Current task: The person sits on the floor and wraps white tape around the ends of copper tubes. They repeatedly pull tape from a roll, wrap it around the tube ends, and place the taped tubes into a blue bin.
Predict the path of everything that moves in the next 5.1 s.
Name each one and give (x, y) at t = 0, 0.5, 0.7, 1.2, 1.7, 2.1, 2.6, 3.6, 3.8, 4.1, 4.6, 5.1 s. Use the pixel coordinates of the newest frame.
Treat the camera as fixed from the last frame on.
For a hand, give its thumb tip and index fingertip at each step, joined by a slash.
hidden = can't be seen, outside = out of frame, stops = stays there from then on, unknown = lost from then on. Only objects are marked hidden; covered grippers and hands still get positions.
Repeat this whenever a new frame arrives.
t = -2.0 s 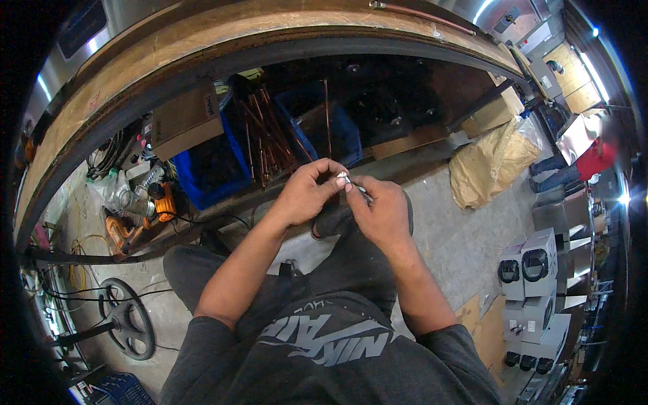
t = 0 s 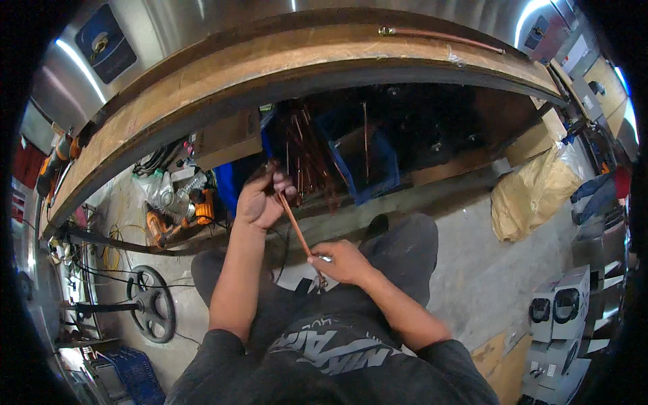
copper tube: (296, 227) (366, 181) (370, 166) (356, 137) (353, 141) (354, 139) (353, 137) (350, 146) stops
white tape roll: (325, 259) hidden hidden hidden hidden hidden hidden (310, 229) (307, 233) (313, 225) (310, 216) (316, 216)
copper tube: hidden hidden hidden hidden hidden hidden hidden (277, 241) (281, 246) (280, 237) (273, 241) (263, 234)
left hand: (264, 167)/(271, 165) (337, 234)/(336, 216) (331, 228)/(325, 212) (324, 181)/(319, 175) (337, 152)/(329, 144) (347, 155)/(340, 145) (340, 160)/(337, 145) (322, 254)/(296, 225) (321, 250)/(300, 207) (315, 233)/(306, 209) (295, 208)/(295, 207) (283, 208)/(279, 209)
right hand: (312, 262)/(317, 252) (346, 208)/(341, 213) (356, 191)/(360, 196) (366, 145)/(372, 144) (362, 137)/(358, 129) (359, 145)/(358, 137) (355, 143)/(351, 129) (313, 226)/(291, 168) (318, 222)/(296, 164) (319, 222)/(298, 187) (304, 239)/(308, 217) (307, 233)/(310, 204)

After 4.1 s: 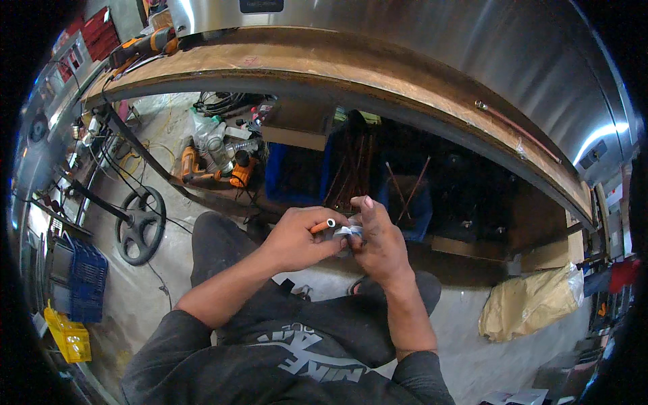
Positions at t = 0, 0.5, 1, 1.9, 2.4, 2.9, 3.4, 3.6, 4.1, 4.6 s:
white tape roll: (347, 236) (348, 227) (353, 229) (355, 209) hidden hidden hidden hidden hidden (355, 226)
copper tube: (313, 231) (305, 232) (301, 220) (332, 227) (325, 233) (304, 244) (292, 238) (292, 237) (327, 241) (322, 213)
left hand: (345, 243)/(347, 220) (339, 214)/(338, 213) (332, 208)/(325, 207) (338, 222)/(342, 203) (337, 234)/(345, 212) (336, 246)/(345, 219) (332, 247)/(339, 233) (333, 244)/(340, 229) (328, 239)/(330, 234) (326, 214)/(332, 204)
right hand: (350, 237)/(357, 196) (332, 244)/(346, 227) (338, 239)/(353, 217) (353, 220)/(351, 214) (344, 238)/(344, 230) (342, 252)/(340, 243) (340, 249)/(338, 242) (339, 245)/(336, 239) (332, 248)/(332, 239) (342, 227)/(351, 207)

